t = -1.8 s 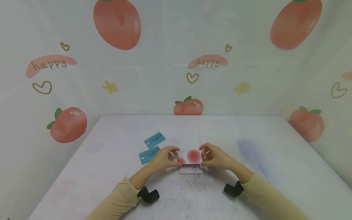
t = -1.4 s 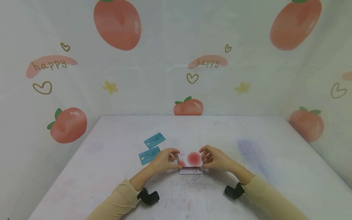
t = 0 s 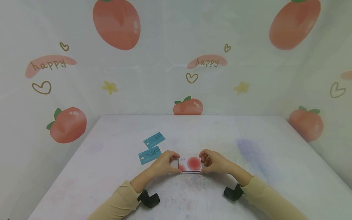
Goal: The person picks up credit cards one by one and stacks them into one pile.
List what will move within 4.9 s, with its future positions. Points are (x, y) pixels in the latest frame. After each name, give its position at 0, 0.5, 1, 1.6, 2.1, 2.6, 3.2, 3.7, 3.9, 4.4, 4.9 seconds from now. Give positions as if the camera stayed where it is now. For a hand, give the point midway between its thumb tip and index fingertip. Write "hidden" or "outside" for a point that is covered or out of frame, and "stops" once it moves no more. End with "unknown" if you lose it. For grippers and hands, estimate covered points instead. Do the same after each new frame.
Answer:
left hand: (179, 167) (179, 167) (179, 168) (179, 168) (179, 169) (179, 168) (179, 167) (177, 164) (176, 162) (167, 157) (156, 153)

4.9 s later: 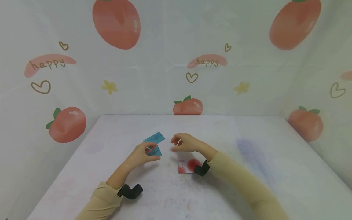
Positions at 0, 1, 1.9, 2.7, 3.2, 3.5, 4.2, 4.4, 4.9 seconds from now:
teal VIP card: (152, 153) (152, 153) (150, 155) (150, 155) (151, 152) (154, 149) (162, 147) (164, 147) (168, 146)
left hand: (156, 153) (137, 161) (137, 161) (137, 161) (138, 156) (140, 152) (149, 149) (151, 149) (155, 148)
right hand: (170, 148) (156, 151) (156, 152) (156, 153) (158, 150) (161, 147) (169, 146) (171, 147) (175, 146)

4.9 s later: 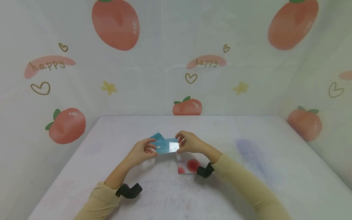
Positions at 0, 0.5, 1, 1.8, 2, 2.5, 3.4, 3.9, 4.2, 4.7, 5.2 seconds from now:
teal VIP card: (167, 146) (172, 147) (176, 149) (182, 153) (183, 154) (186, 156) (189, 161) (190, 163) stops
left hand: (154, 148) (159, 148) (165, 151) (171, 155) (172, 156) (174, 158) (178, 162) (178, 164) (178, 165) stops
right hand: (174, 146) (179, 147) (184, 149) (190, 154) (191, 154) (193, 157) (196, 162) (197, 164) (197, 165) stops

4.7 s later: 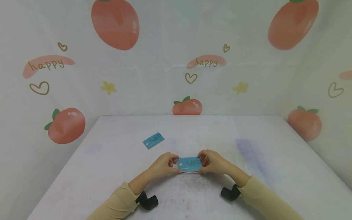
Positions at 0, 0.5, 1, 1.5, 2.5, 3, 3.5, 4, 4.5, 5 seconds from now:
left hand: (178, 166) (178, 167) (178, 168) (178, 168) (179, 168) (179, 168) (178, 167) (176, 164) (173, 160) (165, 155)
right hand: (197, 167) (197, 167) (197, 168) (197, 168) (197, 168) (197, 168) (197, 168) (197, 164) (192, 158) (185, 151)

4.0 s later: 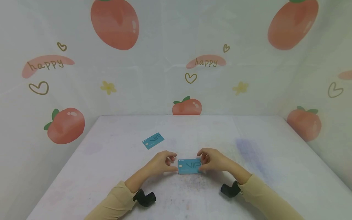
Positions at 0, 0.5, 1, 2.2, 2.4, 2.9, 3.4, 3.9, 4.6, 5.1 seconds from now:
left hand: (176, 164) (173, 160) (165, 156) (144, 145) stops
right hand: (197, 164) (192, 158) (185, 151) (166, 141) (164, 140) (160, 140) stops

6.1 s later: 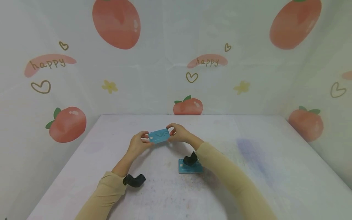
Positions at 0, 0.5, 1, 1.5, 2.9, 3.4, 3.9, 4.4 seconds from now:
teal VIP card: (159, 136) (162, 136) (165, 137) (169, 139) (181, 146) (184, 148) (186, 151) (187, 153)
left hand: (148, 138) (151, 138) (153, 139) (157, 141) (168, 148) (172, 151) (174, 153) (175, 155)
right hand: (165, 135) (169, 135) (172, 136) (175, 139) (188, 146) (192, 149) (194, 152) (195, 154)

